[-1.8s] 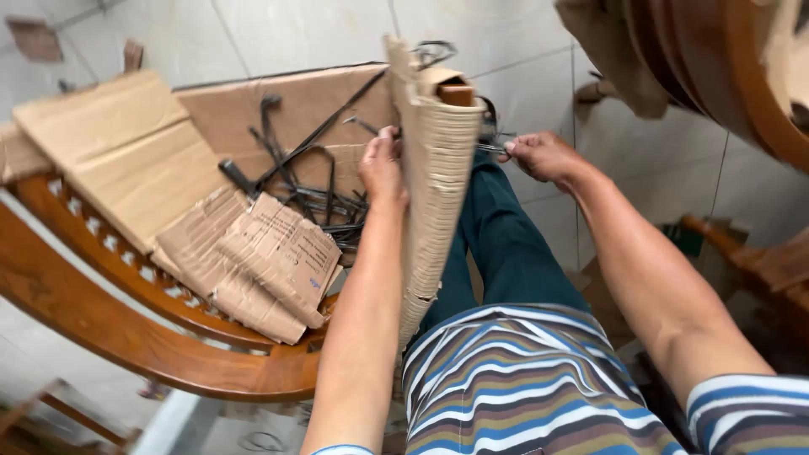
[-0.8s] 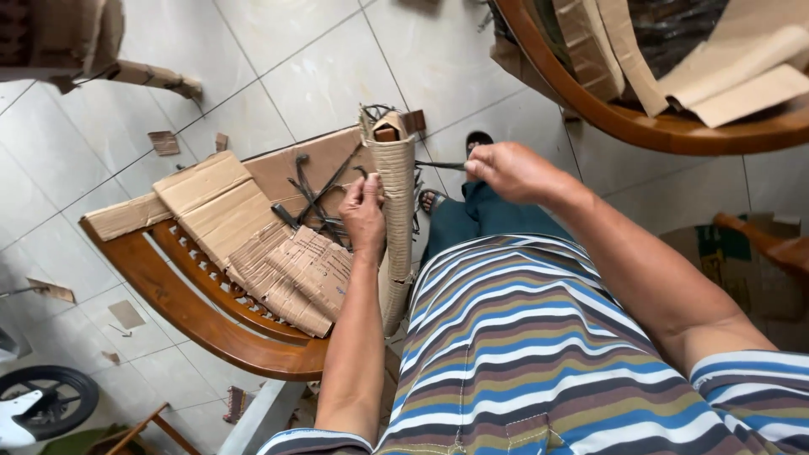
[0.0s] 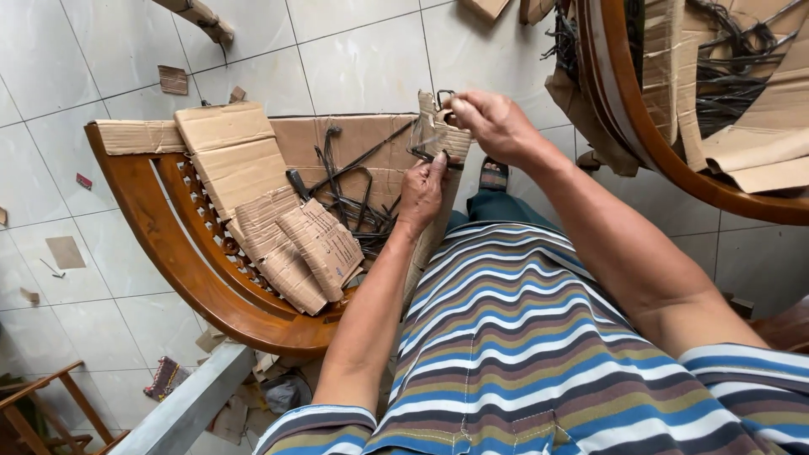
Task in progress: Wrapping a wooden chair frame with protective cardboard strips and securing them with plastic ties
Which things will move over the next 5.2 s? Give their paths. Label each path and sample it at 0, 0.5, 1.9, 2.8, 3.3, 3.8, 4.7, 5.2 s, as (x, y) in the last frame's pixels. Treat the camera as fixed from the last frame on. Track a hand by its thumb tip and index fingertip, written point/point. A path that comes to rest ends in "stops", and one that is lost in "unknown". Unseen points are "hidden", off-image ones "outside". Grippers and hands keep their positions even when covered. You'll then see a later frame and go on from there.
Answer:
black plastic tie: (430, 142) (434, 152) (457, 151) (442, 143) (442, 148) (442, 149) (445, 162) (451, 162)
long ribbed cardboard strip: (436, 190) (436, 203) (427, 209) (396, 224) stops
left hand: (448, 153)/(454, 181) (442, 151)/(448, 178) (449, 144)/(453, 155) (447, 134)/(449, 152) (448, 144)/(451, 149) (445, 126)/(445, 145) (449, 173)/(440, 165) (435, 170)/(429, 173)
right hand: (453, 107)/(446, 115) (450, 151)/(452, 150) (491, 150)/(481, 116) (449, 152)/(454, 155) (456, 154)/(457, 152) (451, 155)/(448, 147) (447, 165)/(445, 169) (466, 153)/(467, 153)

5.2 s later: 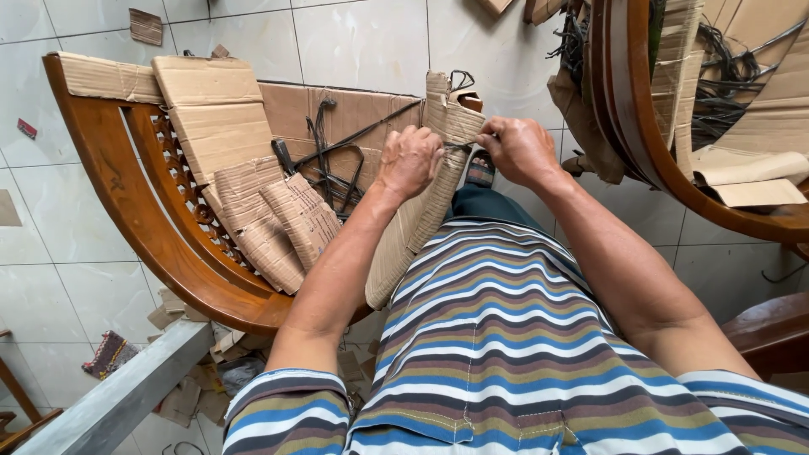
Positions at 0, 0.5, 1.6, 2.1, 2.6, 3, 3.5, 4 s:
black plastic tie: (460, 147) (478, 150) (458, 135) (458, 131) (454, 131) (456, 137) (457, 150) (456, 142)
long ribbed cardboard strip: (423, 196) (423, 196) (423, 196) (423, 196) (423, 196) (423, 196) (423, 196) (391, 154)
left hand: (442, 154)/(435, 156) (453, 133)/(460, 144) (462, 129)/(460, 130) (456, 147)/(443, 111) (447, 146)/(448, 108) (460, 157)/(458, 144) (446, 159)/(442, 160) (368, 204)/(367, 209)
right hand: (479, 139)/(478, 140) (512, 152)/(513, 161) (469, 138)/(468, 140) (462, 133)/(465, 132) (460, 145)/(462, 142) (460, 144)/(458, 148) (473, 135)/(486, 140) (402, 185)/(403, 186)

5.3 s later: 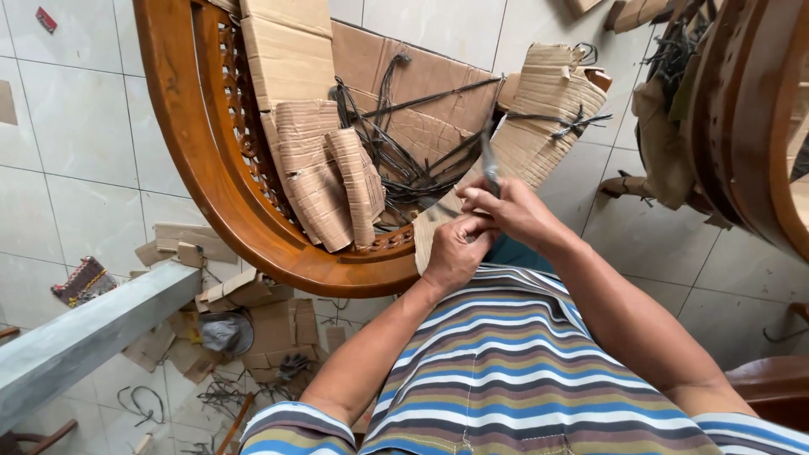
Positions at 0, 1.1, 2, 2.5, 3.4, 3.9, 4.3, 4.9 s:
black plastic tie: (485, 171) (540, 282) (376, 205) (397, 203) (448, 287) (437, 339) (429, 342) (442, 318)
notched creased cardboard piece: (329, 174) (329, 174) (335, 171) (357, 171) (408, 232) (380, 269) (353, 289) (378, 261)
folded printed cardboard sheet: (291, 53) (291, 53) (291, 53) (284, 112) (282, 126) (289, 134) stops
left hand: (496, 231)/(503, 229) (453, 240)/(473, 244) (305, 187)/(292, 187) (295, 176)/(285, 187) (299, 185)/(277, 177) (248, 193)/(303, 186) (209, 228)/(201, 214) (272, 305)/(271, 299)
right hand: (465, 193)/(458, 192) (599, 282)/(595, 299) (354, 218)/(386, 195) (365, 231)/(379, 228) (407, 279)/(422, 271) (411, 337)/(418, 304) (400, 334)/(402, 314) (421, 306)/(423, 306)

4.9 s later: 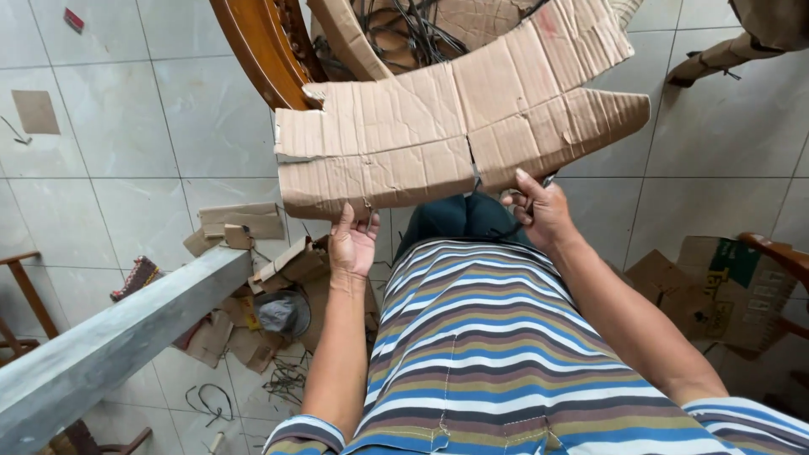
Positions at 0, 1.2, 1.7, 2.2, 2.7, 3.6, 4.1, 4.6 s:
black plastic tie: (546, 183) (536, 189) (540, 184) (530, 169) (507, 151) (534, 139) (528, 161) (575, 211)
notched creased cardboard piece: (461, 133) (463, 95) (446, 129) (449, 131) (440, 104) (417, 109) (422, 132) (435, 125)
left hand: (350, 204)/(348, 201) (440, 59)/(425, 59) (448, 101)/(437, 115) (479, 107)/(472, 109) (463, 169)/(469, 121) (461, 155)/(445, 145) (495, 115)/(484, 122) (528, 80)/(508, 101)
right hand: (519, 174)/(519, 177) (514, 165)/(514, 180) (517, 175)/(518, 185) (511, 151)/(513, 164) (485, 132)/(489, 149) (514, 118)/(546, 123) (542, 119)/(539, 134) (622, 225)/(609, 232)

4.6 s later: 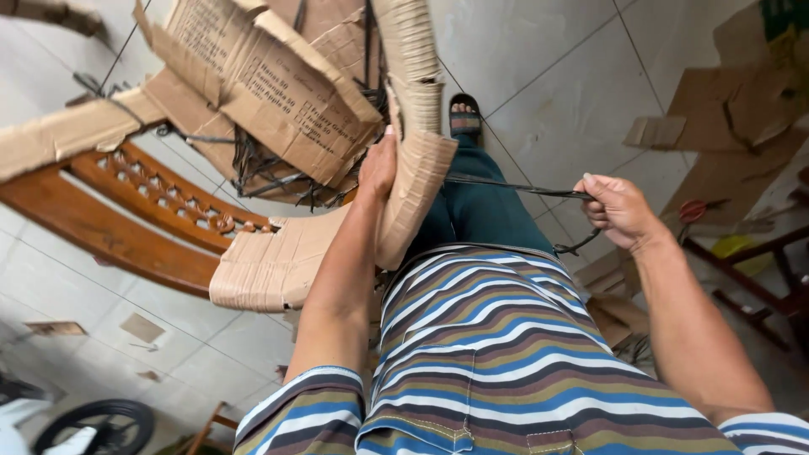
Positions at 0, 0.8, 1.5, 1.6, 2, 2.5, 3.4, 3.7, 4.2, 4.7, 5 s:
black plastic tie: (531, 191) (586, 167) (411, 125) (389, 120) (362, 123) (462, 186) (400, 185) (381, 173) (377, 161) (383, 166) (387, 162)
notched creased cardboard piece: (348, 234) (306, 240) (360, 251) (359, 246) (355, 232) (339, 229) (329, 243) stops
left hand: (392, 127)/(398, 136) (399, 127)/(398, 130) (390, 131)/(392, 124) (390, 129)/(385, 115) (375, 129)/(367, 119) (363, 135)/(379, 137) (412, 175)/(420, 178) (409, 174)/(417, 188) (399, 169)/(411, 194) (395, 168)/(399, 182) (395, 142)/(402, 156)
right hand: (585, 176)/(577, 190) (613, 177)/(601, 182) (402, 140)/(393, 133) (406, 145)/(396, 137) (451, 161)/(438, 145) (501, 198)/(495, 210) (392, 194)/(409, 203) (355, 162)/(363, 179) (406, 168)/(403, 165) (416, 180)/(407, 174) (395, 186)/(383, 175)

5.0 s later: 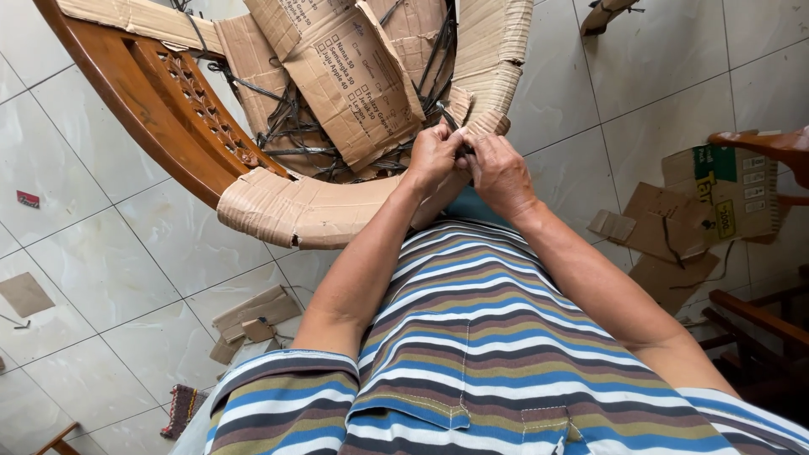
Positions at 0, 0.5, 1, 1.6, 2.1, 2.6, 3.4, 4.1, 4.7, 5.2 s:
black plastic tie: (460, 139) (465, 150) (475, 154) (464, 157) (481, 164) (482, 168) (507, 166) (492, 175) stops
left hand: (465, 130)/(465, 145) (460, 150)/(455, 134) (475, 162)/(464, 166) (456, 152)/(447, 163) (455, 159)/(447, 167) (452, 159)/(448, 165) (458, 125)/(458, 140) (468, 156)/(461, 156) (461, 161)/(457, 157) (471, 165)/(470, 171)
right hand: (468, 155)/(464, 140) (473, 153)/(471, 159) (487, 151)/(487, 153) (476, 156)/(473, 175) (525, 180)/(519, 198) (544, 191)/(539, 212) (568, 162)/(556, 172) (552, 166)/(549, 183) (562, 155)/(558, 174) (544, 171)/(541, 185)

